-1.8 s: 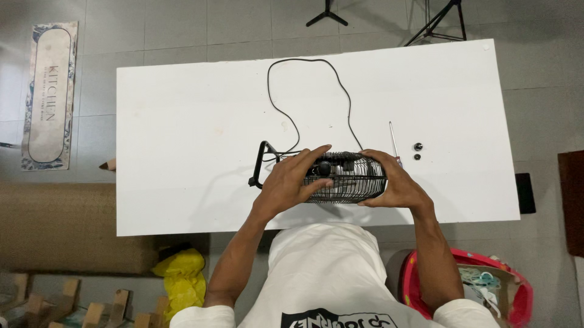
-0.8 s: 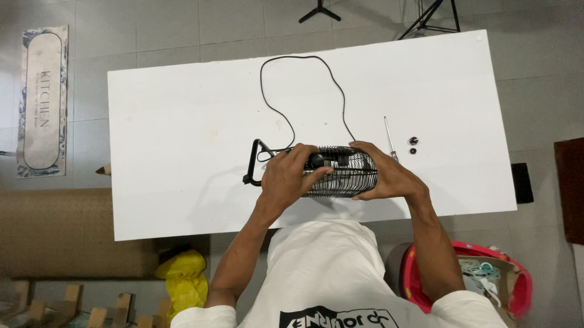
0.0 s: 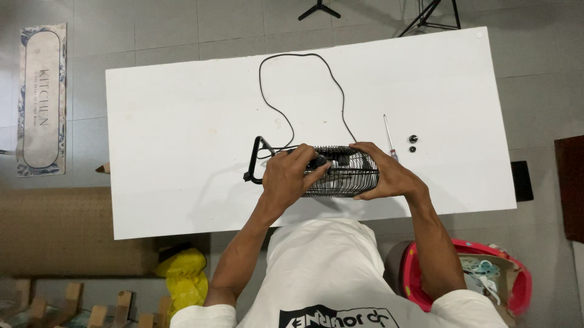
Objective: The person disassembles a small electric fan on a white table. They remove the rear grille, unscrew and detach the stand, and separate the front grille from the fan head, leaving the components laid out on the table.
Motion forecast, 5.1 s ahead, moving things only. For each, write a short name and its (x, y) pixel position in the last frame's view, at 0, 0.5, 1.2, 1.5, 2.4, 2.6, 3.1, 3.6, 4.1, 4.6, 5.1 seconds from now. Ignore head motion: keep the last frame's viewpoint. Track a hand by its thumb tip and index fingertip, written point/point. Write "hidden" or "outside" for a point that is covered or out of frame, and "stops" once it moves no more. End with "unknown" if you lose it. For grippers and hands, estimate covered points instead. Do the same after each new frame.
left hand: (329, 166)/(311, 162) (327, 172)/(324, 152) (334, 169)/(313, 160) (326, 176)/(326, 144) (335, 180)/(316, 151) (321, 176)/(323, 150) (330, 167)/(310, 161) (321, 173)/(323, 153) (334, 166)/(313, 159) (325, 170)/(320, 153) (339, 175)/(315, 157)

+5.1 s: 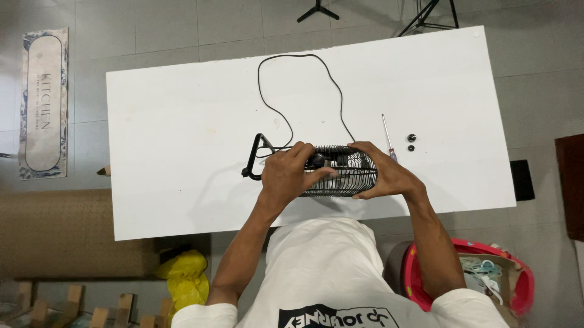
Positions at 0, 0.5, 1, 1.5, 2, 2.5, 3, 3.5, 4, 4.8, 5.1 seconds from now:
left hand: (337, 173)/(312, 156) (327, 168)/(316, 155) (325, 169)/(322, 152) (331, 180)/(319, 150) (328, 168)/(312, 159) (331, 175)/(315, 154) (326, 167)/(317, 156) (328, 172)/(318, 152) (327, 167)/(318, 150) (319, 154)/(314, 147) (319, 151)/(314, 147)

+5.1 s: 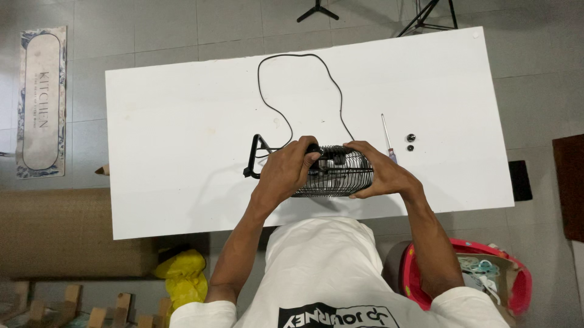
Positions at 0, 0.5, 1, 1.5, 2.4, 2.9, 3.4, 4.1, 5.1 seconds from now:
black tubular fan stand: (255, 164) (263, 166) (262, 165) (262, 159) (261, 160) (262, 160) (264, 161) (266, 166) (268, 169)
black knob screw: (313, 150) (323, 153) (323, 153) (323, 153) (318, 160) (318, 160) (319, 162) (352, 109) (360, 121)
left hand: (319, 150)/(314, 145) (331, 161)/(320, 147) (335, 161)/(320, 147) (324, 162)/(310, 151) (327, 169)/(314, 153) (322, 169)/(318, 154) (327, 172)/(313, 155) (333, 175)/(316, 163) (334, 178)/(316, 166)
right hand: (353, 199)/(345, 145) (354, 197)/(347, 142) (353, 199)/(348, 140) (337, 197)/(335, 144) (326, 174)/(326, 155) (321, 173)/(324, 158) (324, 171)/(325, 158) (362, 116)/(346, 111) (351, 133)/(363, 118)

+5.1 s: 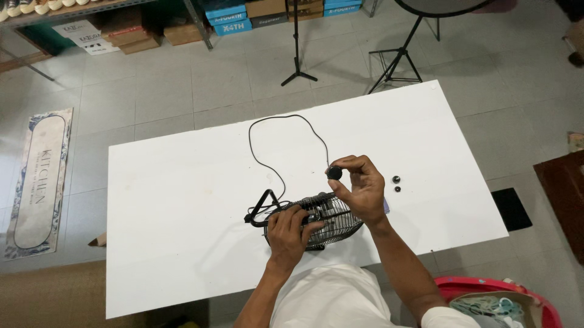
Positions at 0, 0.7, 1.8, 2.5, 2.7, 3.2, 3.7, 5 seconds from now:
black wire-caged fan head: (319, 220) (334, 217) (338, 215) (323, 213) (319, 214) (312, 215) (307, 209) (302, 197)
black tubular fan stand: (261, 220) (264, 221) (264, 218) (259, 215) (257, 216) (256, 217) (254, 220) (224, 229)
black knob screw: (334, 172) (358, 170) (405, 186) stops
left hand: (323, 223)/(305, 213) (320, 224)/(304, 214) (319, 223)/(302, 214) (318, 221)/(301, 210) (316, 221)/(300, 210) (316, 221)/(298, 211) (311, 219)/(300, 210) (274, 211)/(263, 209)
right hand: (332, 181)/(340, 168) (355, 177)/(359, 165) (401, 187)/(408, 184) (344, 246)/(339, 188) (341, 244)/(332, 183) (337, 242)/(314, 192) (336, 232)/(313, 187) (340, 209)/(319, 167)

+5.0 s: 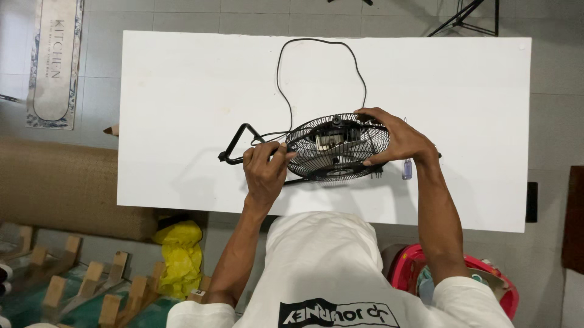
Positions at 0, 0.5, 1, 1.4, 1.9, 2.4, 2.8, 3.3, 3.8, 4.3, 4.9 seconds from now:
black wire-caged fan head: (338, 148) (335, 136) (330, 125) (335, 125) stops
black tubular fan stand: (238, 159) (233, 157) (231, 159) (239, 158) (243, 155) (246, 154) (250, 148) (258, 147) (264, 145) (266, 144) (279, 151)
left hand: (296, 152)/(285, 147) (288, 144)/(278, 142) (287, 137)/(276, 137) (296, 138)/(285, 137) (303, 143)/(293, 137) (306, 144)/(296, 138) (310, 146)/(301, 140) (320, 149)/(308, 145) (314, 150)/(313, 143) (304, 149)/(316, 136) (222, 132)/(225, 118)
right hand: (367, 166)/(357, 113) (365, 149)/(355, 99) (358, 120)/(352, 80) (362, 107)/(357, 87) (365, 101)/(361, 91) (368, 99)/(362, 98) (372, 102)/(366, 100) (378, 97)/(386, 86) (340, 147)/(321, 149) (324, 135)/(318, 153) (340, 142)/(343, 160)

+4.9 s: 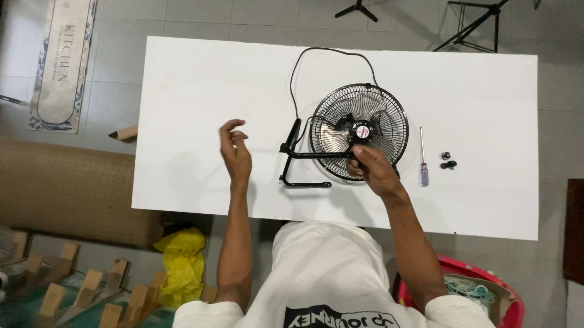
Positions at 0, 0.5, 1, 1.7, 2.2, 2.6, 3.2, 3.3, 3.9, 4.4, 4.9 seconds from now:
black tubular fan stand: (297, 156) (284, 167) (280, 159) (270, 149) (262, 145) (255, 131) (258, 127) (261, 128) (275, 133) (303, 143) (337, 188)
black power cord: (325, 48) (325, 48) (282, 80) (285, 90) (289, 90) stops
left hand: (240, 136)/(243, 123) (279, 154)/(283, 148) (253, 149)/(253, 149) (259, 153)/(259, 155) (268, 159)/(268, 152) (233, 141)/(260, 139) (254, 128)/(269, 131) (258, 129)/(273, 131) (272, 134)/(289, 138) (300, 146)/(317, 149) (327, 173)/(335, 159)
right hand: (357, 148)/(359, 166) (357, 160)/(353, 176) (350, 161)/(341, 176) (330, 173)/(325, 182) (323, 177)/(323, 182) (319, 184)/(322, 184) (328, 195)/(324, 196) (330, 197)/(325, 197) (305, 215)/(329, 173) (358, 204)/(352, 200) (423, 232)/(409, 228)

